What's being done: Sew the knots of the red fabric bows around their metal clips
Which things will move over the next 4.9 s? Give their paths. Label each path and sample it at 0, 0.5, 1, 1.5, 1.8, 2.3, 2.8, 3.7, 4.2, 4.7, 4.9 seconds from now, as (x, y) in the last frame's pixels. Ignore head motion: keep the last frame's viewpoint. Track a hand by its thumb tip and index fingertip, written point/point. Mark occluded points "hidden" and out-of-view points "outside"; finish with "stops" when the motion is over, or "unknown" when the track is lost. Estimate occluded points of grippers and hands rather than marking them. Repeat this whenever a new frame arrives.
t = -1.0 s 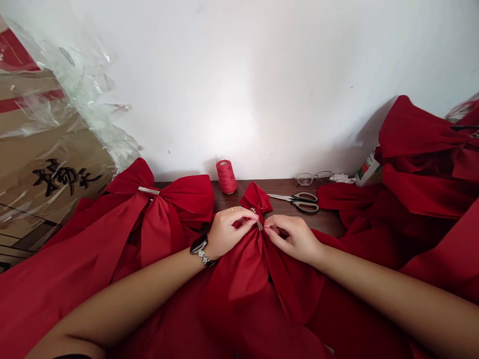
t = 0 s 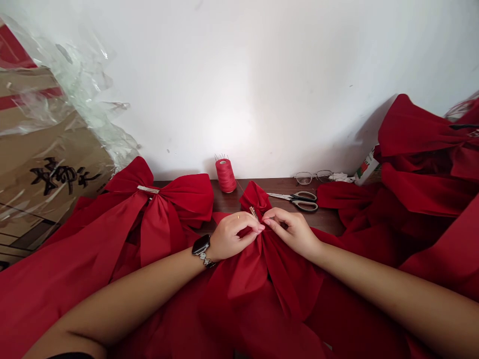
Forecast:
sewing needle with red thread: (263, 225) (263, 224) (262, 224) (264, 220) (265, 222) (262, 220) (266, 226) (261, 235) (265, 222) stops
left hand: (259, 230)/(260, 236) (257, 229)/(257, 234) (256, 230)/(258, 234) (263, 221)/(260, 215) (269, 222)/(265, 226) (263, 220)/(260, 227) (269, 228)/(263, 237) (274, 242)/(275, 246) (264, 221)/(262, 230) (260, 220)/(257, 227) (259, 220)/(257, 228)
right hand: (266, 221)/(264, 223) (269, 221)/(265, 217) (267, 222)/(261, 226) (268, 223)/(264, 224) (268, 224)/(264, 224) (272, 221)/(267, 218) (271, 222)/(267, 218) (261, 235)/(257, 235) (266, 221)/(270, 225) (273, 216)/(270, 220) (272, 218)/(270, 221)

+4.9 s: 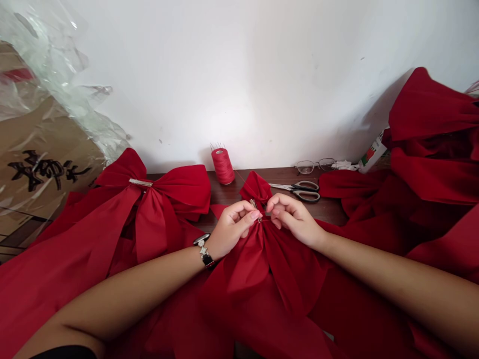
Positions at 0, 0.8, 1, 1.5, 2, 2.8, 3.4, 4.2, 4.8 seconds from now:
left hand: (258, 212)/(256, 220) (260, 213)/(258, 222) (260, 213)/(259, 223) (266, 217)/(256, 229) (266, 217)/(259, 228) stops
right hand: (271, 210)/(270, 213) (269, 216)/(266, 216) (269, 216)/(267, 216) (264, 220)/(269, 222) (269, 213)/(273, 219) (268, 220)/(271, 221) stops

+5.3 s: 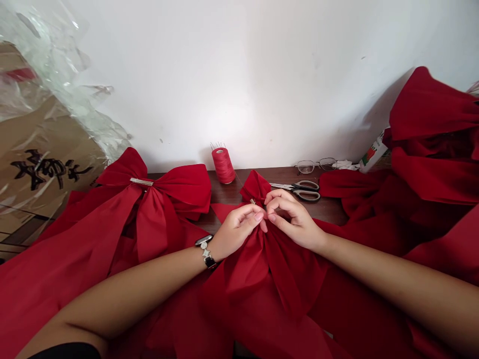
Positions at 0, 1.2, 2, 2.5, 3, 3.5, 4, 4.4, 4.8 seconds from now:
sewing needle with red thread: (265, 213) (264, 217) (265, 219) (264, 218) (263, 215) (262, 204) (259, 211) (261, 218) (264, 210)
left hand: (264, 213)/(265, 225) (266, 218)/(259, 227) (268, 219)/(260, 229) (266, 218)/(259, 227) (264, 216)/(258, 225) (255, 208)/(260, 208) (259, 217)/(262, 219) (263, 233)/(268, 247) (263, 213)/(257, 215)
right hand: (269, 215)/(270, 219) (267, 216)/(266, 219) (267, 220)/(269, 224) (268, 217)/(271, 222) (270, 215)/(267, 214) (270, 207)/(271, 213) (258, 214)/(262, 221) (256, 215)/(263, 221) (267, 212)/(270, 217)

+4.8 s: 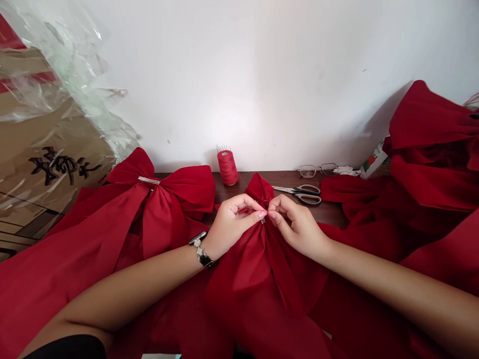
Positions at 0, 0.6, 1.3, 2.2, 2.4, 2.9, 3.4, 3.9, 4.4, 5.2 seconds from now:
left hand: (266, 214)/(261, 215) (267, 214)/(259, 211) (264, 213)/(259, 208) (267, 214)/(258, 207) (267, 214)/(258, 208) (263, 210)/(254, 206) (266, 212)/(256, 209) stops
right hand: (270, 213)/(273, 218) (271, 220)/(268, 222) (275, 220)/(263, 215) (271, 207)/(269, 212) (267, 209)/(271, 221) (270, 205)/(268, 206) (267, 207)/(270, 219) stops

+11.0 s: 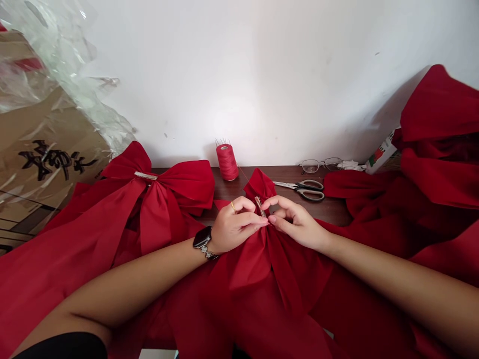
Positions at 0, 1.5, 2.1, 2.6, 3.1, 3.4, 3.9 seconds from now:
sewing needle with red thread: (267, 219) (269, 215) (266, 213) (264, 209) (267, 213) stops
left hand: (264, 222)/(267, 223) (267, 213)/(255, 212) (266, 212)/(256, 212) (265, 211)/(256, 206) (268, 215)/(259, 208) stops
right hand: (270, 218)/(264, 215) (276, 218)/(276, 225) (273, 220)/(268, 222) (274, 219)/(262, 214) (270, 215)/(271, 219) stops

